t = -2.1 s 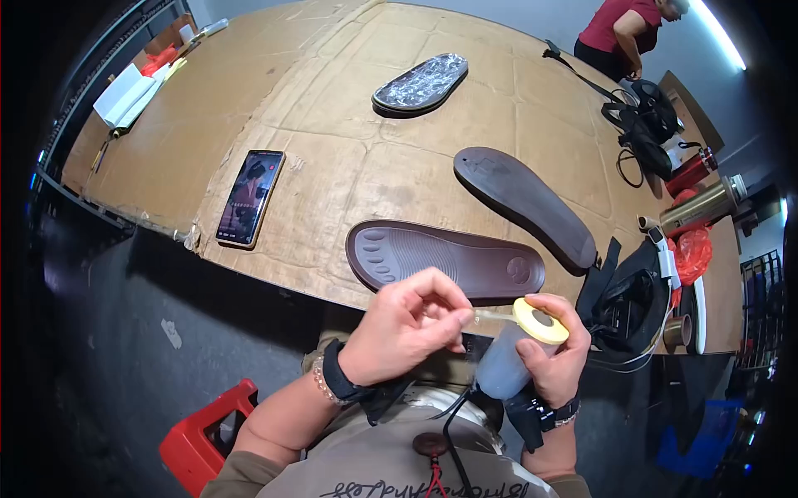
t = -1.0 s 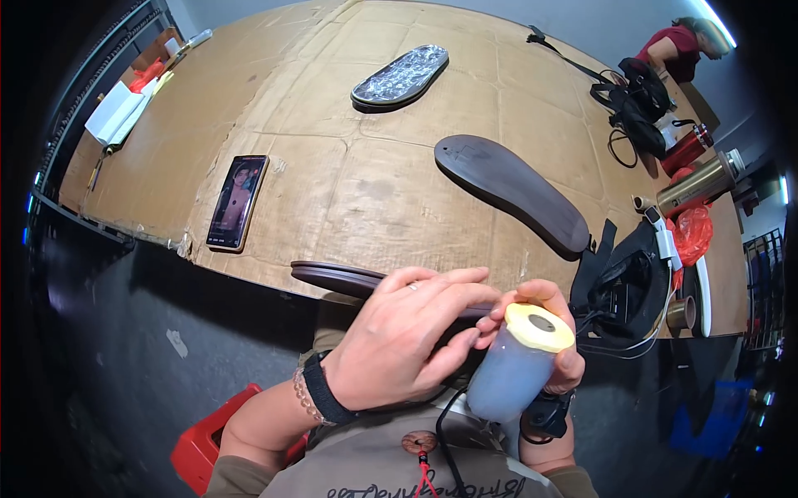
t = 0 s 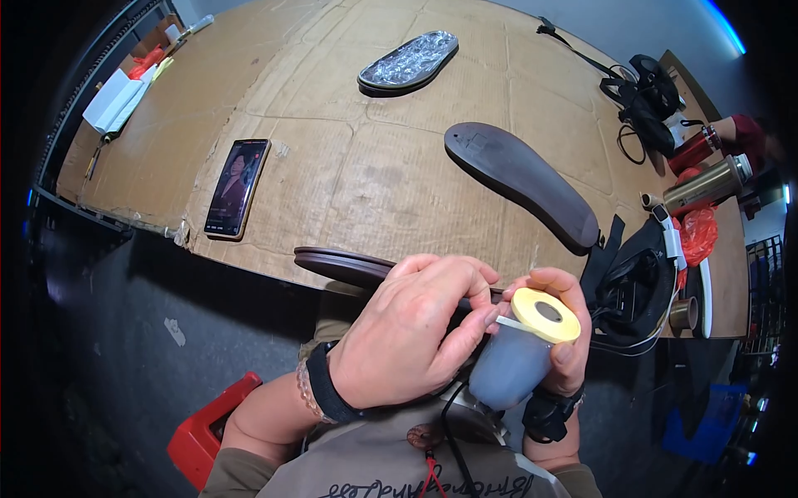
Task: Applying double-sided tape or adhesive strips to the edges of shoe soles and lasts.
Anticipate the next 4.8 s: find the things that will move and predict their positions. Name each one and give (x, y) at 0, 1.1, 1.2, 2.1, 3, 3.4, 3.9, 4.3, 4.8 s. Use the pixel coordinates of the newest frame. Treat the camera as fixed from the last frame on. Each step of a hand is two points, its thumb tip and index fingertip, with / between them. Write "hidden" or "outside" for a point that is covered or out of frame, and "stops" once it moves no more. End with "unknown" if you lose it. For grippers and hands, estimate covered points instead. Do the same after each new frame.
dark brown shoe sole: (380, 274) (427, 285) (427, 285) (426, 287) (423, 287) (423, 288) (426, 293) stops
yellow tape roll with clear film: (524, 346) (541, 356) (541, 356) (545, 350) (544, 350) (543, 352) (555, 359) (553, 355) (552, 350)
left hand: (483, 320)/(477, 312) (468, 315)/(467, 306) (468, 316)/(466, 308) (470, 319)/(464, 318) (466, 320)/(468, 313) (464, 329)/(482, 314) (454, 345)/(492, 327) (452, 345)/(490, 328) (447, 348)/(487, 328)
right hand: (562, 353)/(529, 269) (521, 381)/(517, 325) (520, 381)/(516, 326) (517, 371)/(520, 325) (518, 367)/(520, 327) (517, 367)/(520, 327) (536, 348)/(553, 319) (546, 329)/(567, 315) (547, 321)/(569, 311)

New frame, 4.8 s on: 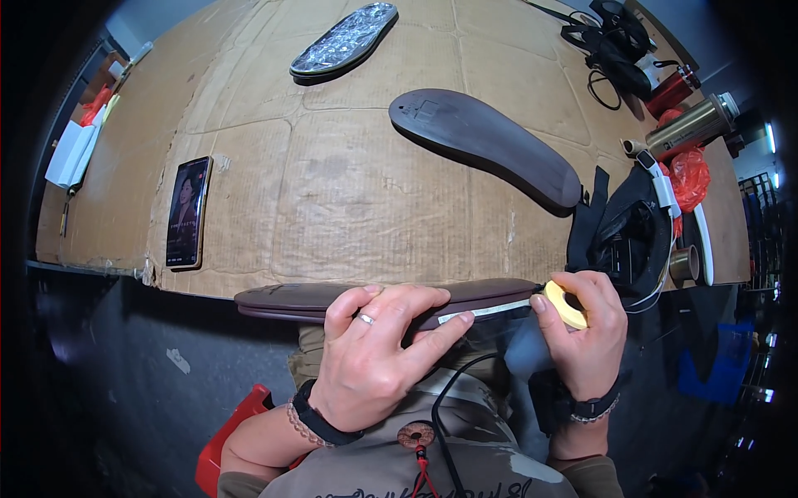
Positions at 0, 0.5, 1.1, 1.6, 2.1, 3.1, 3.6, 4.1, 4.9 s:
dark brown shoe sole: (389, 299) (386, 299) (382, 297) (384, 297) (386, 300) (402, 281) (416, 278) (428, 276) (430, 280)
yellow tape roll with clear film: (546, 331) (551, 330) (556, 325) (552, 323) (545, 324) (564, 312) (561, 322) (495, 325) (538, 306)
left hand: (426, 347)/(465, 321) (420, 349)/(449, 326) (422, 349)/(450, 330) (424, 347)/(450, 328) (416, 345)/(448, 325) (399, 309)/(411, 242) (405, 301)/(423, 252) (438, 310)/(441, 237) (379, 342)/(428, 223)
right hand: (536, 299)/(560, 285) (534, 312)/(560, 280) (540, 308)/(574, 277) (535, 302)/(566, 279) (532, 300)/(559, 279) (555, 270)/(567, 234) (547, 282)/(565, 242) (461, 312)/(469, 283) (518, 283)/(537, 247)

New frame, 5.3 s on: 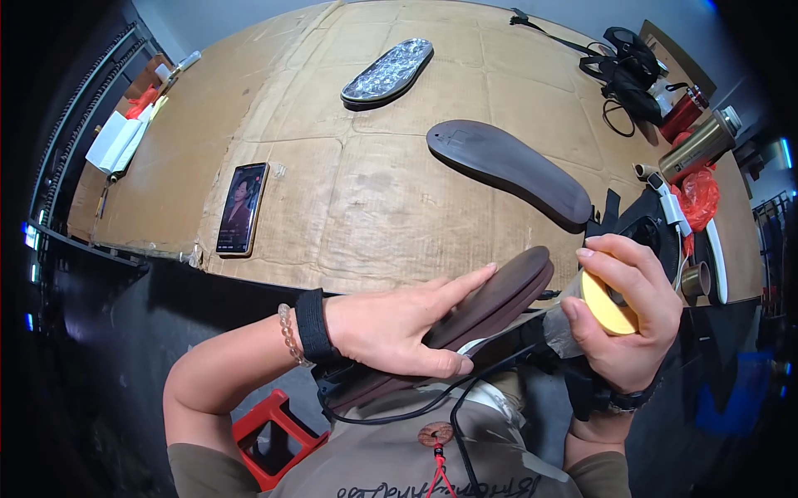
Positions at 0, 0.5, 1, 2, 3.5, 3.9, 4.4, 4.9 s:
dark brown shoe sole: (468, 317) (465, 338) (448, 307) (443, 292) (432, 283) (448, 256) (447, 275) (429, 287)
yellow tape roll with clear film: (589, 315) (595, 319) (591, 312) (550, 323) (540, 253) (548, 246) (576, 251) (547, 265)
left hand: (456, 371)/(486, 264) (473, 379)/(480, 281) (459, 343)/(450, 240) (475, 322)/(481, 277) (453, 301)/(448, 283) (448, 315)/(446, 300) (449, 329)/(449, 316) (444, 303)/(442, 291)
right hand: (565, 303)/(588, 257) (562, 334)/(593, 278) (566, 333)/(597, 278) (595, 290)/(560, 254) (530, 265)/(531, 221) (539, 271)/(545, 219) (546, 311)/(572, 276) (537, 296)/(547, 251)

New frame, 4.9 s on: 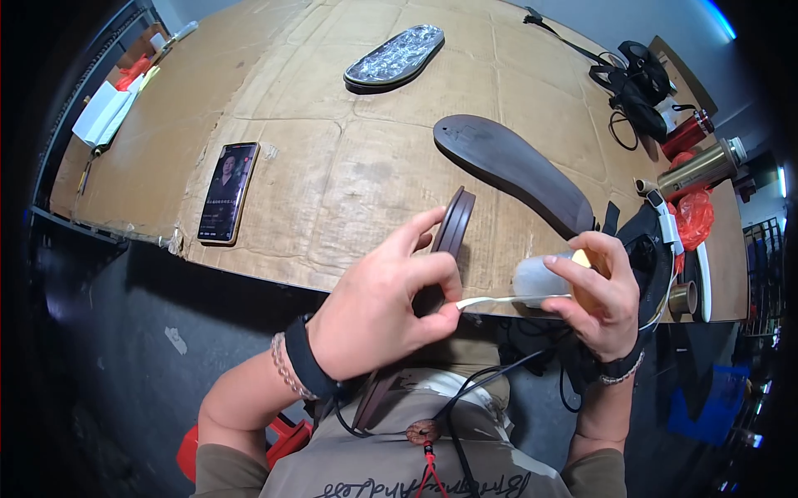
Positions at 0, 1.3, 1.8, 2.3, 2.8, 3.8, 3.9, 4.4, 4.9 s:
dark brown shoe sole: (431, 294) (512, 239) (416, 289) (388, 244) (403, 252) stops
yellow tape roll with clear film: (552, 278) (526, 375) (526, 339) (518, 362) (511, 362) (503, 383) (500, 383) (509, 348) (576, 235)
scrap of tape and film: hidden hidden hidden hidden hidden hidden hidden (466, 323) (321, 364)
left hand: (446, 311)/(445, 299) (448, 303)/(504, 229) (409, 339)/(436, 270) (507, 322)/(507, 255) (481, 341)/(484, 329) (497, 356)/(499, 352) (495, 354)/(492, 353) (463, 308)/(467, 321) (318, 325)/(313, 332)
right hand: (539, 309)/(554, 264) (550, 385)/(541, 377) (545, 303)/(534, 305) (546, 317)/(522, 315) (521, 357)/(507, 311) (511, 352)/(499, 330) (509, 347)/(497, 328) (534, 291)/(507, 285) (600, 214)/(605, 194)

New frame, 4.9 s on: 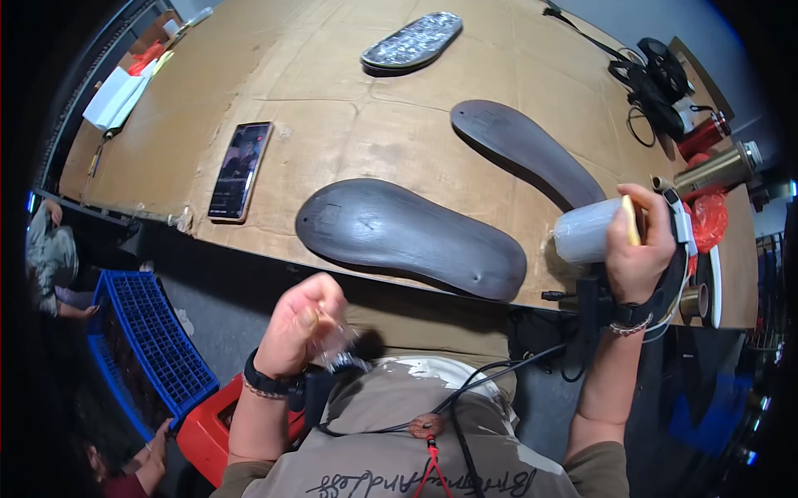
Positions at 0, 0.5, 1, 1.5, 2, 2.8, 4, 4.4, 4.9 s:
smartphone: (241, 171) (250, 169) (264, 148) (596, 143) (629, 179) stops
film-wrapped shoe sole: (411, 42) (411, 42) (411, 42) (411, 42) (411, 42) (593, 116) (622, 142) stops
scrap of tape and film: (332, 345) hidden hidden hidden hidden hidden (573, 344) (563, 344) hidden
left hand: (331, 304)/(326, 312) (267, 210)/(206, 197) (259, 182)/(236, 206) (578, 154)/(547, 115) (533, 101)/(500, 72) (576, 148)/(549, 114) (569, 357)/(589, 294) (562, 339)/(568, 324) (566, 359)/(588, 316)
right hand: (621, 211)/(627, 190) (580, 242)/(609, 184) (609, 254)/(638, 215) (592, 292)/(617, 260) (593, 310)/(612, 285) (591, 304)/(598, 287) (603, 339)/(608, 325) (568, 337)/(570, 323) (653, 354)/(622, 364)

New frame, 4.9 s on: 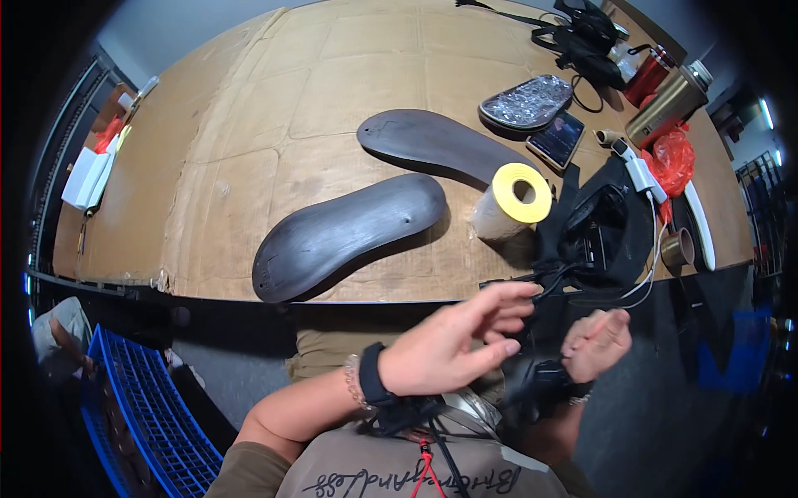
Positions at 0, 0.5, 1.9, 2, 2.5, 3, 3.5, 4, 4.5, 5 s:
yellow tape roll with clear film: (511, 203) (511, 203) (459, 312) (460, 313) (464, 309) (468, 308) (465, 317) (439, 319) (399, 303) (394, 304)
left hand: (510, 346)/(530, 296) (356, 261)/(333, 195) (436, 294)/(451, 283) (439, 295)/(452, 284) (444, 298)/(445, 290) (449, 305)/(450, 282) (455, 302)/(455, 292) (424, 276)/(413, 271) (373, 246)/(363, 243) (364, 248)/(364, 246)
right hand: (634, 317)/(600, 336) (630, 310)/(655, 300) (463, 341)/(476, 246) (458, 343)/(475, 248) (446, 348)/(472, 257) (443, 339)/(478, 260) (452, 341)/(482, 262) (450, 310)/(443, 249) (390, 280)/(405, 234) (394, 294)/(379, 241)

